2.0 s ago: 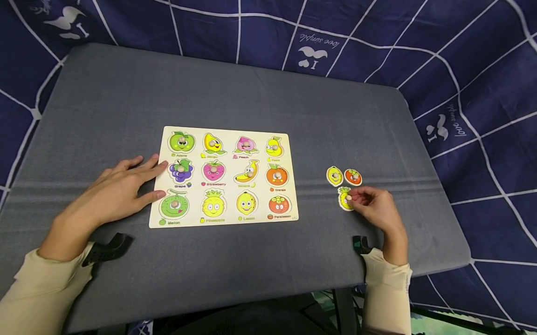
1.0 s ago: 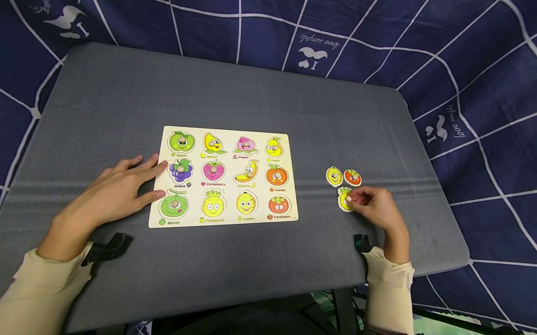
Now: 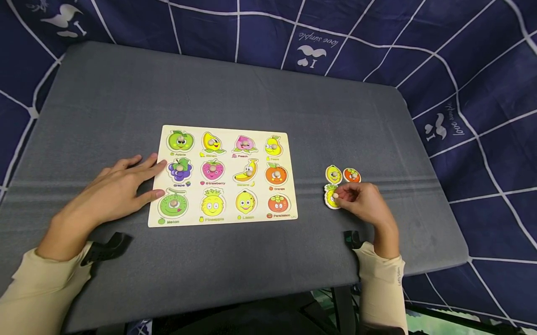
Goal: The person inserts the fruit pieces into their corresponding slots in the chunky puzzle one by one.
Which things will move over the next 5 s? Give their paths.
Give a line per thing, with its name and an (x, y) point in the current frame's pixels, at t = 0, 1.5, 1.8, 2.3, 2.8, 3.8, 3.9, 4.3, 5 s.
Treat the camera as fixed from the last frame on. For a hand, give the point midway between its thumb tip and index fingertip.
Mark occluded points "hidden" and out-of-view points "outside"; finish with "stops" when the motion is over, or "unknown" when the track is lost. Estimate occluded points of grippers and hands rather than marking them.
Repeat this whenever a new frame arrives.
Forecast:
yellow pineapple puzzle piece: (332, 196) (313, 195) (308, 195) (295, 198) (283, 199) (263, 201) (261, 201) (254, 201) (240, 200)
right hand: (335, 199) (316, 198) (311, 199) (297, 200) (285, 201) (264, 204) (262, 205) (255, 203) (240, 201)

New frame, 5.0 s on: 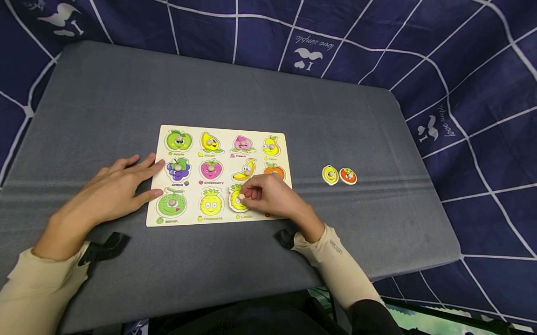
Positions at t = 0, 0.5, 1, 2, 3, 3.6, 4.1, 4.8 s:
yellow pineapple puzzle piece: (239, 199) (228, 201) (220, 203) (210, 203) stops
right hand: (239, 201) (229, 202) (220, 205) (209, 204) (216, 201) (231, 195) (246, 190) (264, 185)

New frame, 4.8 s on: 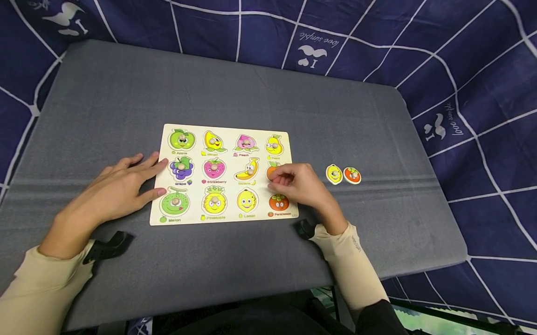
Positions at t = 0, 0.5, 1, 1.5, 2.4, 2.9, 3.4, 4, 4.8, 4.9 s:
right hand: (267, 185) (280, 183) (293, 180) (305, 177) (325, 174) (335, 174) stops

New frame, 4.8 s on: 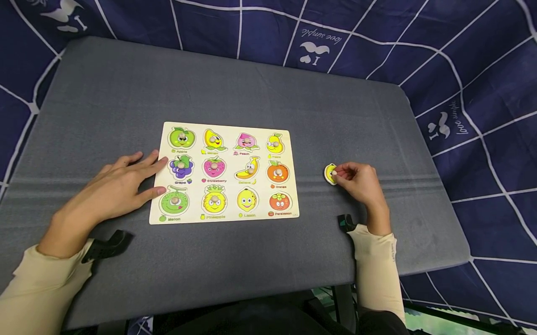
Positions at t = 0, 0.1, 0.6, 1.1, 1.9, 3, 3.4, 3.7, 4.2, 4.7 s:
yellow lemon puzzle piece: (331, 174) (331, 174) (325, 176) (320, 177) (307, 183) (288, 190) (282, 192) (277, 194) (269, 197) (262, 199)
right hand: (334, 174) (334, 174) (328, 176) (322, 178) (307, 186) (288, 192) (282, 195) (277, 196) (268, 199) (261, 201)

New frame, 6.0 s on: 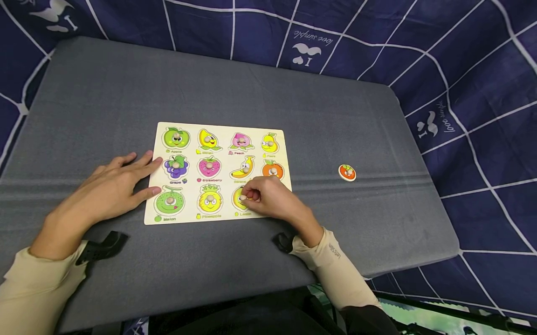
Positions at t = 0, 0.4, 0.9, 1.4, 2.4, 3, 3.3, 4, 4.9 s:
right hand: (241, 199) (240, 200) (242, 200) (256, 194) (279, 183) (292, 179) (300, 176) (314, 174) (332, 172)

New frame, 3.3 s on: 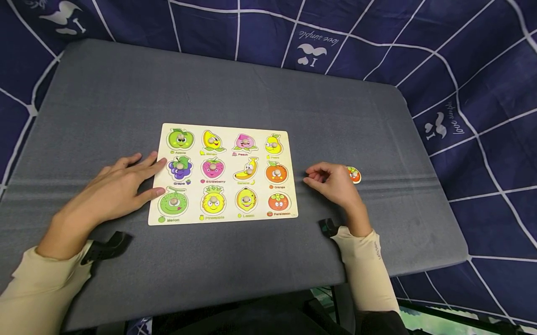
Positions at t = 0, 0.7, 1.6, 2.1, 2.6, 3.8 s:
right hand: (304, 178) (318, 176) (336, 174) (345, 174) (354, 174) (355, 175)

